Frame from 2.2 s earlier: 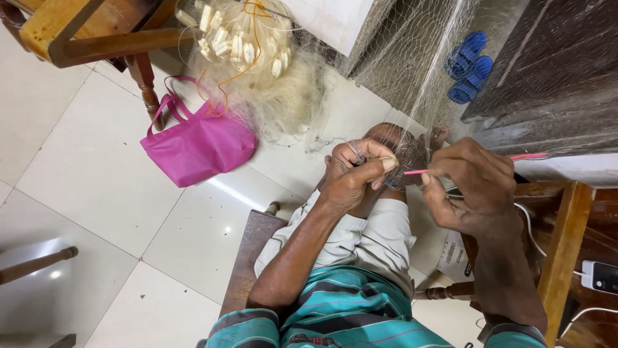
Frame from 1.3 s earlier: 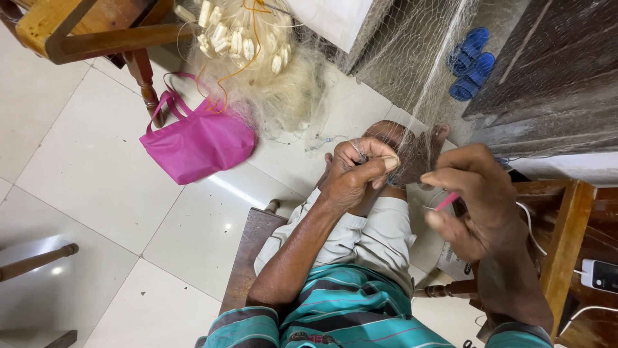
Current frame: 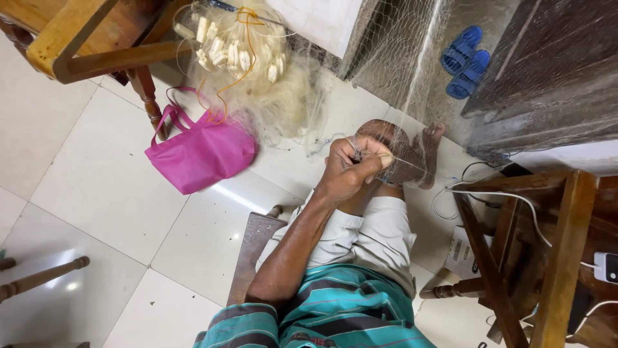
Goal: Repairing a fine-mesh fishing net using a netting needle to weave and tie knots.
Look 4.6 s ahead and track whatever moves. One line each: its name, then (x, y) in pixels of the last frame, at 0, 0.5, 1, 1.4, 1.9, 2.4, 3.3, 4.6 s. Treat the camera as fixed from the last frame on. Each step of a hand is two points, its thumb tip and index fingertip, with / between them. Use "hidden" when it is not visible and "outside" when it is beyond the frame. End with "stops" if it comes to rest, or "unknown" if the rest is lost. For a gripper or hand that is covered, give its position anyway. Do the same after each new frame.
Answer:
pink netting needle: hidden hidden (592, 223) (411, 169) (423, 177) (419, 193) (420, 202) (416, 208)
left hand: (389, 160)/(391, 156) (380, 160)/(382, 158) (388, 156)/(389, 159) (379, 155)/(380, 153) (359, 138)/(371, 143) (358, 145)/(370, 144) (373, 160)/(376, 148) (369, 152)/(373, 151)

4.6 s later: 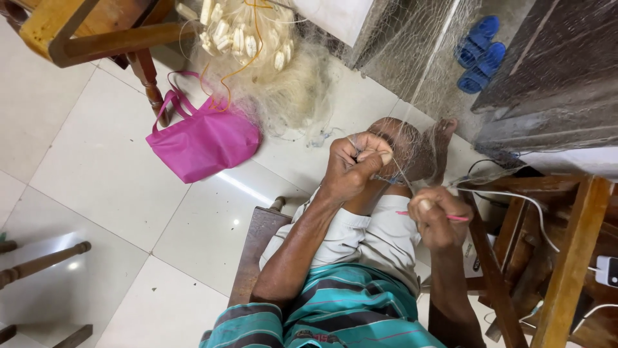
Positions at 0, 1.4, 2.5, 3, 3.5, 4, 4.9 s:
pink netting needle: (434, 216) (444, 204) (445, 222) (452, 229) (416, 250) (374, 247) (363, 263)
fine-mesh fishing net: (420, 85) (426, 93) (426, 90) (423, 91) (416, 93) (412, 78) (389, 132)
left hand: (387, 156)/(391, 155) (371, 145)/(388, 143) (353, 139)/(372, 137) (333, 139)/(348, 138) (323, 137)/(339, 135) (316, 141)/(327, 136) (318, 152)/(337, 149)
right hand: (423, 204)/(414, 200) (425, 183)/(427, 173) (426, 203)/(422, 196) (478, 217)/(454, 208) (423, 232)/(410, 234) (366, 251)/(370, 250) (366, 257)/(370, 251)

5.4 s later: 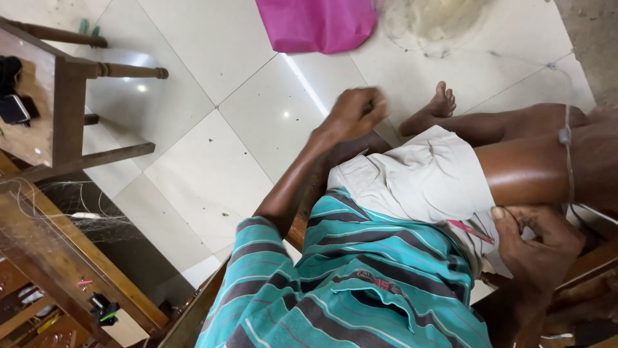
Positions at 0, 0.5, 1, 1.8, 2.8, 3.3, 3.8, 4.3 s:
fine-mesh fishing net: (594, 111) (594, 111) (594, 111) (594, 111) outside outside outside outside
small dark-handled knife: hidden (352, 158) (347, 142) (594, 245) outside outside outside outside
left hand: (384, 111)/(372, 115) (337, 167)/(335, 160) (342, 157)/(328, 157) (537, 215)/(522, 211) (526, 69)/(542, 58) (556, 85)/(596, 66) (610, 114)/outside outside
right hand: (500, 207)/(507, 211) (493, 207)/(506, 215) (497, 215)/(500, 218) (602, 243)/(573, 224) outside outside outside outside

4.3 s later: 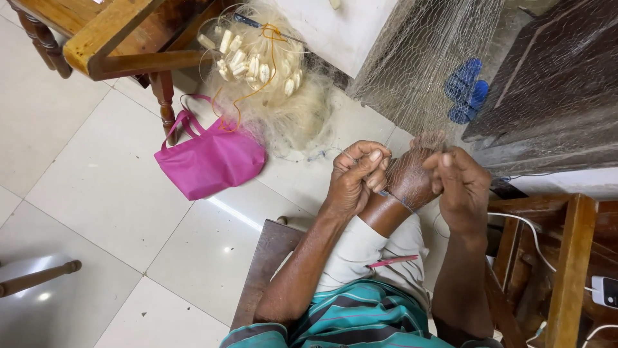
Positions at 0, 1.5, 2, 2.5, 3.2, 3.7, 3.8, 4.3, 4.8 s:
fine-mesh fishing net: (423, 92) (430, 91) (429, 93) (429, 95) (432, 97) (434, 97) (434, 98) (439, 95) (431, 94)
small dark-handled knife: (439, 169) (414, 157) (411, 158) (412, 159) hidden hidden hidden hidden (476, 171)
left hand: (379, 153)/(388, 149) (393, 167)/(403, 154) (400, 175)/(404, 154) (406, 173)/(408, 155) (416, 173)/(418, 162) (424, 171)/(425, 162) (425, 172)/(425, 161) (413, 163)/(415, 154) (356, 142)/(375, 133)
right hand: (448, 154)/(424, 163) (417, 155)/(404, 170) (419, 151)/(406, 175) (418, 152)/(411, 180) (423, 160)/(422, 192) (422, 160)/(424, 191) (422, 159)/(425, 191) (411, 171)/(418, 200) (447, 169)/(455, 161)

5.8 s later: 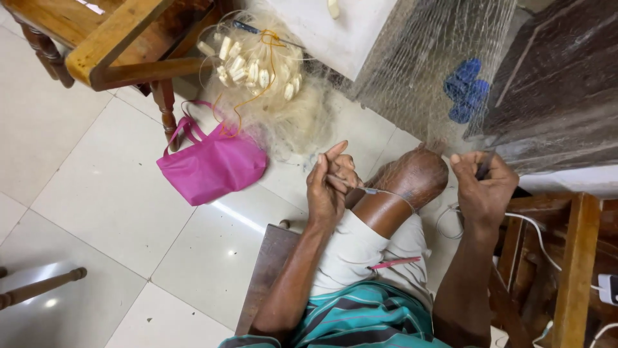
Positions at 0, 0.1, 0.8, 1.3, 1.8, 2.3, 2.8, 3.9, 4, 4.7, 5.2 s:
fine-mesh fishing net: (435, 92) (436, 99) (433, 106) (438, 116) (434, 115) (434, 115) (435, 115) (434, 122) (434, 123) (432, 119) (427, 109)
small dark-handled knife: (485, 164) (484, 166) (486, 172) (460, 228) (380, 236) (349, 237) (472, 232) (453, 227) (450, 227) (449, 226) hidden
left hand: (321, 155)/(345, 143) (321, 155)/(345, 143) (317, 146)/(341, 138) (334, 141)/(353, 134) (356, 183)/(364, 177) (353, 244)/(355, 237) (386, 185)/(387, 179) (376, 183)/(384, 176) (388, 188)/(392, 175) (377, 173)/(379, 170) (353, 169)/(360, 168)
right hand: (457, 154)/(463, 171) (457, 154)/(464, 171) (460, 158)/(482, 151) (469, 212)/(453, 211) (397, 225)/(398, 225) (369, 227)/(371, 229) (479, 220)/(466, 224) (441, 207)/(443, 218) (437, 207)/(440, 218) (434, 208)/(437, 218) (438, 213)/(439, 224)

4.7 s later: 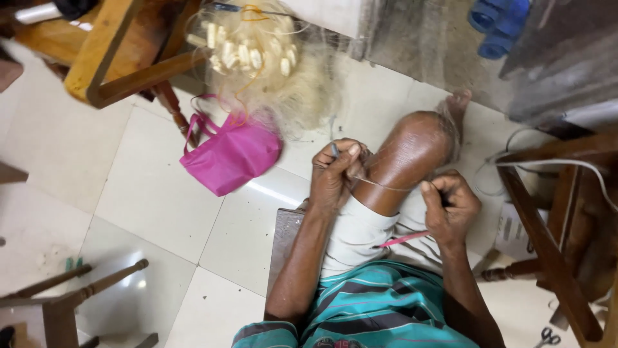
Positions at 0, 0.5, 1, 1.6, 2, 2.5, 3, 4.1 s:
fine-mesh fishing net: (425, 72) (418, 62) (425, 55) (411, 69) (413, 70) (415, 80) (419, 81) (411, 69)
small dark-handled knife: (446, 198) hidden hidden hidden hidden hidden hidden (464, 169)
left hand: (358, 149)/(360, 145) (327, 150)/(334, 147) (314, 150)/(322, 155) (320, 164)/(333, 166) (316, 146)/(327, 147) (314, 137)/(328, 129) (311, 141)/(337, 124) (362, 160)/(365, 162)
right hand: (428, 179)/(432, 190) (438, 183)/(440, 195) (433, 187)/(436, 197) (446, 181)/(448, 192) (444, 179)/(446, 191) (441, 180)/(444, 189) (431, 190)/(436, 197) (429, 153)/(445, 144)

